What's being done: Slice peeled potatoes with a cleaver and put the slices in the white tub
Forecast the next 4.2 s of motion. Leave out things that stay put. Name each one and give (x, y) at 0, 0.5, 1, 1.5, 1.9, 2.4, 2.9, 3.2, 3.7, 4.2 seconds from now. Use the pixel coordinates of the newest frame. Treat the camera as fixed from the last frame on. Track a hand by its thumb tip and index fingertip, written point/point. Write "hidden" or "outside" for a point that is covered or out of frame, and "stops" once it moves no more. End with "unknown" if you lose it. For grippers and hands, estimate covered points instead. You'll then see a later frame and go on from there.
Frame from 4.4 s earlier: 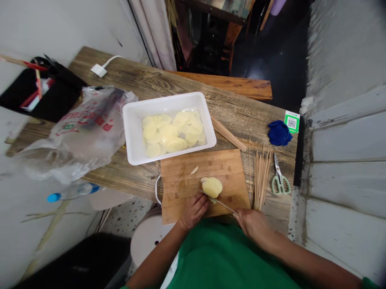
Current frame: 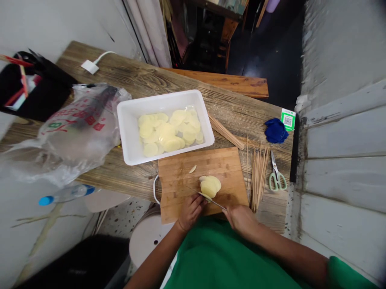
steel cleaver: (216, 203) (200, 192) (199, 188) (194, 194) (200, 192) (197, 195) (211, 206) (212, 211) (211, 211) (209, 210)
left hand: (202, 207)/(207, 200) (203, 211)/(209, 203) (202, 206)/(207, 200) (201, 210)/(207, 203) (200, 211)/(205, 203) (199, 214)/(205, 207) stops
right hand: (223, 209)/(226, 213) (214, 203)/(215, 206) (213, 201)/(214, 204) (214, 204)/(212, 205) (214, 203)/(215, 206) (216, 208)/(214, 210) (230, 221)/(228, 220) (234, 228)/(230, 225) (233, 225)/(229, 225) (230, 222)/(228, 223)

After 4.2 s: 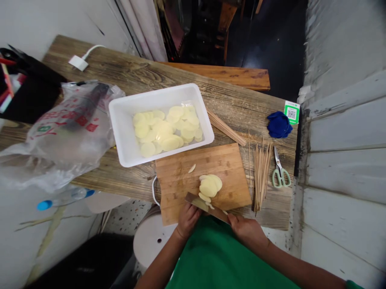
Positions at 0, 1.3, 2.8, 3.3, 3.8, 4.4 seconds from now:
steel cleaver: (211, 210) (217, 191) (208, 207) stops
peeled potato piece: (203, 199) (190, 193) (196, 196) stops
left hand: (200, 212)/(205, 207) (189, 189)/(188, 192) (199, 196)/(196, 202) stops
right hand: (233, 221)/(231, 222) (232, 207)/(231, 213) (232, 223)/(227, 223) unknown

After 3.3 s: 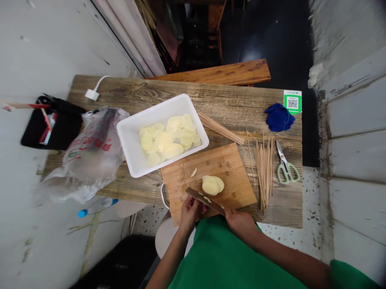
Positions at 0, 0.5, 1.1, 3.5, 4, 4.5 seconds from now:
steel cleaver: (213, 207) (213, 207) (212, 208) hidden (195, 194) (221, 179)
peeled potato piece: (200, 201) (201, 199) (200, 199) (200, 197) (200, 197) (199, 192)
left hand: (201, 196)/(201, 200) (201, 197)/(200, 201) (201, 197)/(201, 203) (199, 193)/(202, 199) (198, 193)/(202, 200) (190, 196)/(191, 194)

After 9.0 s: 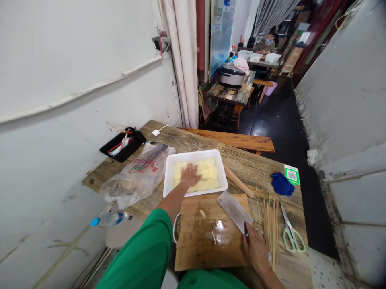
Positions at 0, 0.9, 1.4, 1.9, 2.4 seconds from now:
left hand: (202, 176)/(199, 167) (197, 179)/(198, 168) (212, 181)/(216, 173) (201, 176)/(197, 167) (188, 182)/(186, 182)

